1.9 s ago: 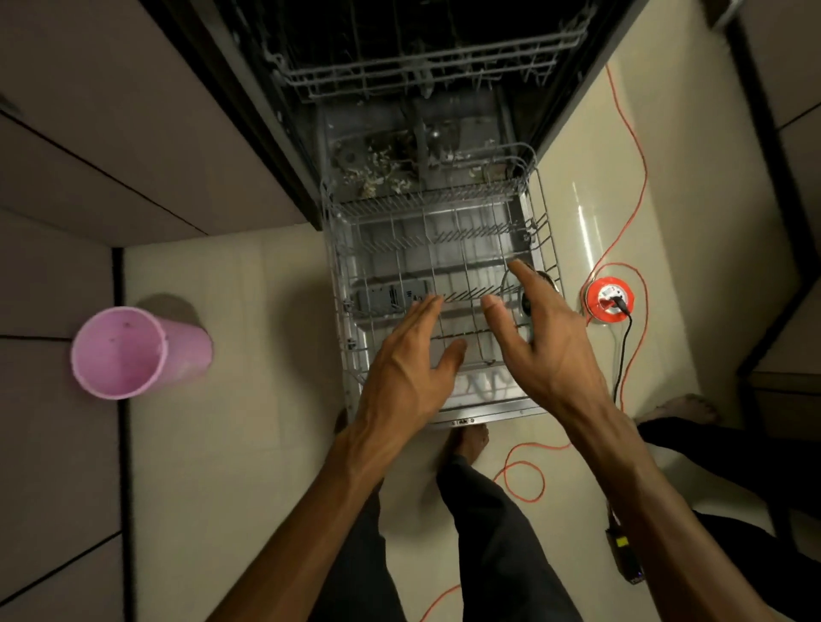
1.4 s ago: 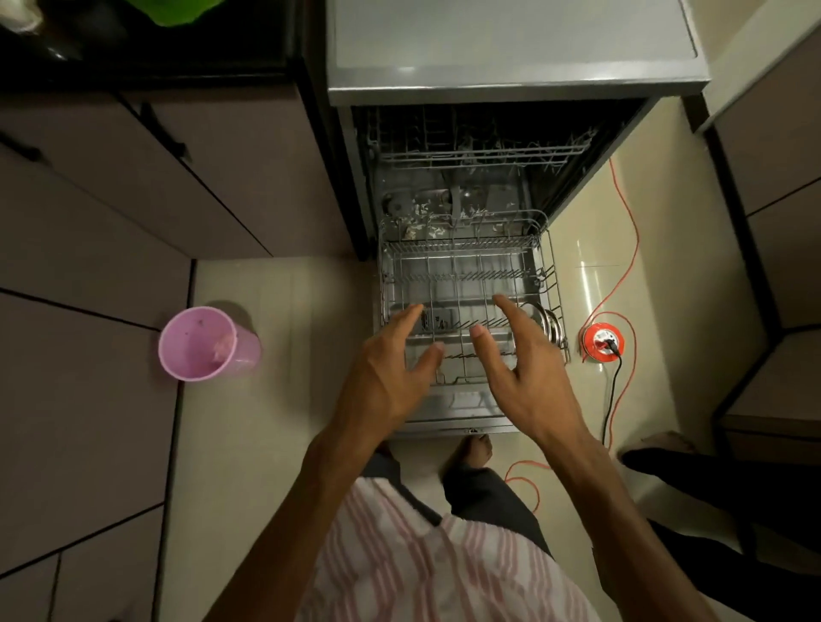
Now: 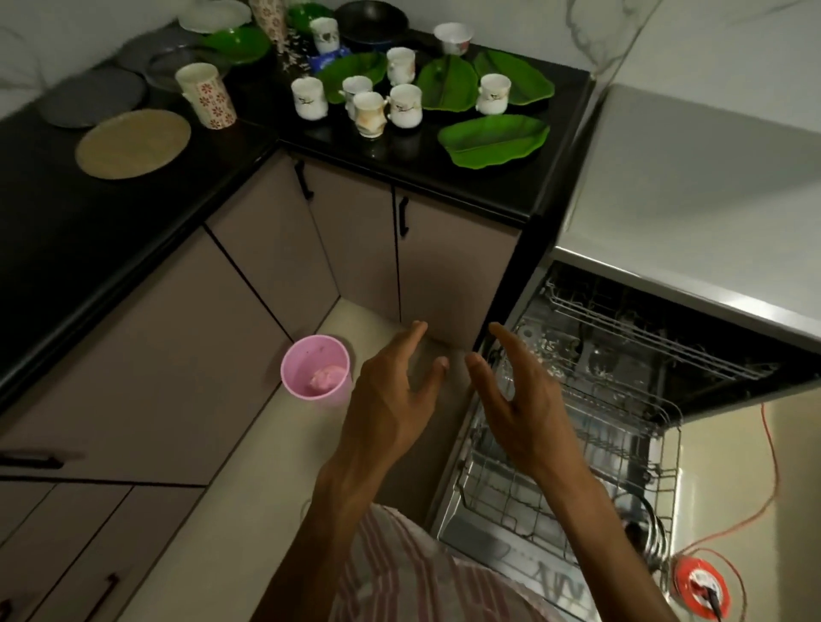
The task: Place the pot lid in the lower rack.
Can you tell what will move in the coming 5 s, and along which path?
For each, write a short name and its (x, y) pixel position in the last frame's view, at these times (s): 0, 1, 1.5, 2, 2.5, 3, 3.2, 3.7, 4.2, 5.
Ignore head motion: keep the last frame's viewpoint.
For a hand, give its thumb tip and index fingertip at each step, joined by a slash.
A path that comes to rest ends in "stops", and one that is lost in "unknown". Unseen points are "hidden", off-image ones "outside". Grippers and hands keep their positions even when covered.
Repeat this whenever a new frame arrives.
glass pot lid with steel rim: (183, 67) (183, 67) (183, 67) (183, 67) (183, 67) (190, 65) (191, 68) (200, 23) (244, 9) outside
left hand: (440, 357)/(419, 313) (292, 201)/(284, 180) (333, 115)/(316, 107) (290, 67)/(278, 71) (237, 45)/(224, 44) (226, 41)/(216, 41) (227, 44)/(219, 42) (222, 27)/(219, 32) (255, 42)/(248, 19) (311, 27)/(316, 34)
right hand: (468, 359)/(485, 321) (297, 193)/(323, 175) (334, 104)/(351, 104) (303, 66)/(313, 61) (242, 47)/(250, 46) (218, 63)/(221, 73) (220, 72)/(217, 72) (223, 37)/(218, 36) (256, 5)/(258, 4) outside

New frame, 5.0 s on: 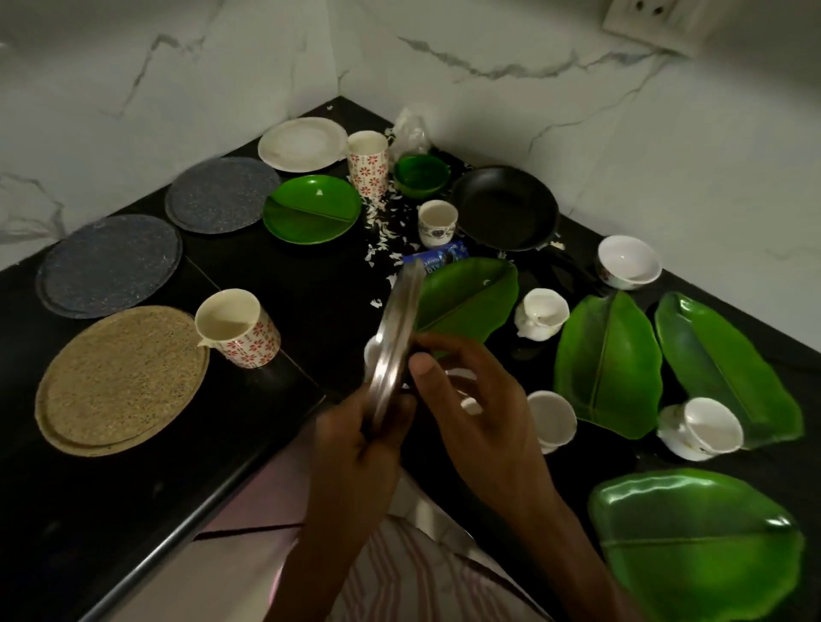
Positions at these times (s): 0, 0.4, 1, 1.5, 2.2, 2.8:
glass pot lid with steel rim: (395, 349) (471, 487) outside outside hidden hidden
left hand: (412, 400)/(418, 416) (505, 550)/(515, 546) outside outside unknown
right hand: (422, 365)/(421, 349) (501, 523)/(504, 472) outside outside outside unknown

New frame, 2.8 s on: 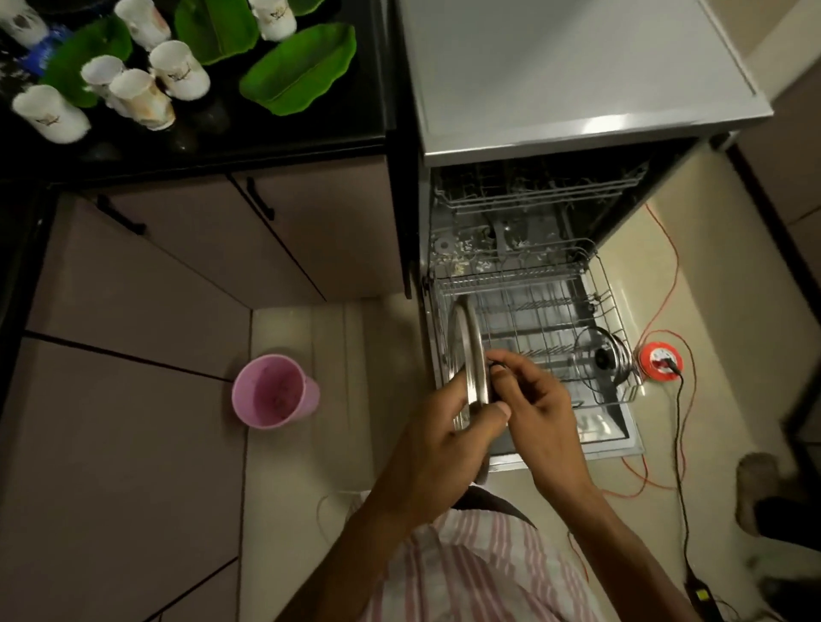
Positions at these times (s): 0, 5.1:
glass pot lid with steel rim: (470, 372) (605, 350)
left hand: (512, 406)/(524, 385) (616, 356)/(614, 361)

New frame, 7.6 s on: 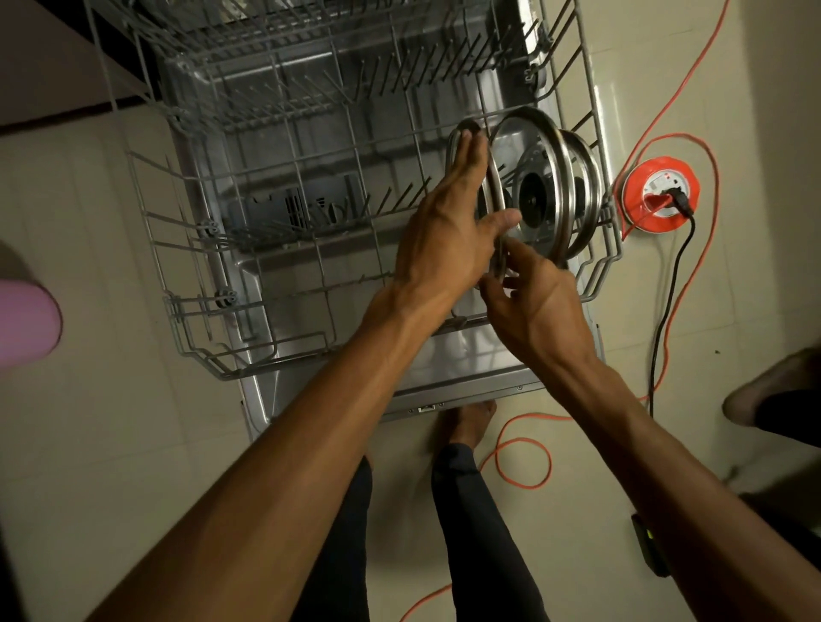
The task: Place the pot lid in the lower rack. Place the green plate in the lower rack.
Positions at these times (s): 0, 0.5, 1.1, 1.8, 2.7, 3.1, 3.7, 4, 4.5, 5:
left hand: (508, 214)/(475, 133) (454, 272)/(411, 186) unknown
right hand: (485, 271)/(491, 238) (476, 241)/(502, 191) unknown

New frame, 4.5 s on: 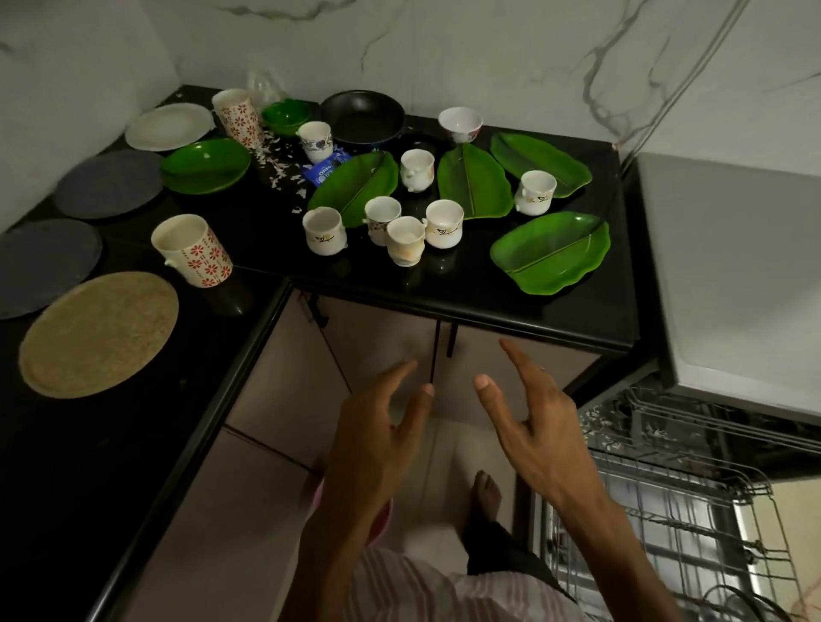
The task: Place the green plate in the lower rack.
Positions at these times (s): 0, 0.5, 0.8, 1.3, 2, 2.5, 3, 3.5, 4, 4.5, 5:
green leaf-shaped plate: (550, 251) (550, 251) (553, 252) (586, 263) (447, 201) (442, 202) (439, 198) (449, 187) (446, 206) (467, 196) (470, 203)
green leaf-shaped plate: (473, 181) (473, 181) (473, 181) (473, 181) (473, 181) (473, 181) (484, 178) (538, 89) (495, 160) (474, 179) (474, 189)
small white teacup: (535, 192) (535, 192) (535, 192) (535, 192) (525, 171) (564, 160) stops
left hand: (432, 385)/(415, 351) (500, 264)/(480, 254) (516, 247)/(498, 242) (500, 205)/(494, 198) (415, 170)/(409, 164) (412, 169)/(407, 172) (406, 151)/(402, 172) (413, 133)/(411, 161) (422, 155)/(431, 152) (442, 159)/(445, 164) (441, 181)/(441, 173)
right hand: (481, 383)/(501, 338) (553, 272)/(568, 264) (577, 259)/(594, 267) (625, 259)/(629, 261) (512, 186)/(522, 174) (502, 186)/(516, 180) (512, 175)/(520, 180) (576, 86)/(572, 86) (535, 145)/(525, 140) (505, 169)/(502, 161) (570, 176)/(575, 186)

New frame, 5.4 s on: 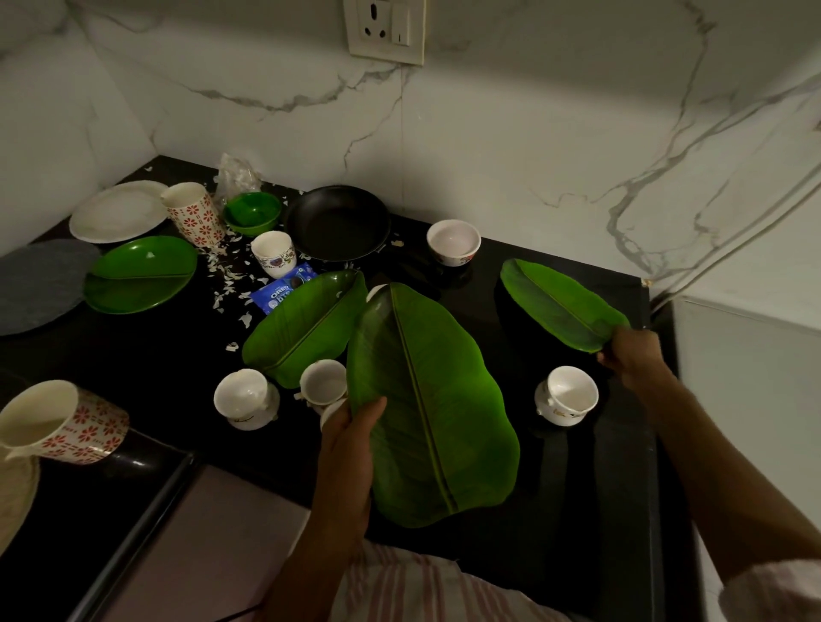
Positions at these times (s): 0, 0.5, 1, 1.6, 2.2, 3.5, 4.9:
green leaf-shaped plate: (430, 409) (436, 394) (424, 427) (435, 398) (311, 405) (261, 395) (253, 398)
green leaf-shaped plate: (434, 401) (441, 385) (433, 414) (438, 391) (310, 400) (252, 386) (245, 390)
green leaf-shaped plate: (563, 305) (538, 322) (482, 367) (441, 386) (317, 399) (272, 391) (265, 394)
left hand: (383, 396)/(386, 382) (394, 380)/(400, 364) (393, 362)/(415, 361) (399, 382)/(407, 369) (277, 424)/(279, 402) (225, 409)/(230, 389) (218, 414)/(220, 390)
right hand: (614, 336)/(608, 334) (608, 365)/(597, 351) (557, 403)/(551, 380) (487, 456)/(496, 382) (391, 338)/(381, 336) (376, 259)/(385, 250) (359, 290)/(364, 283)

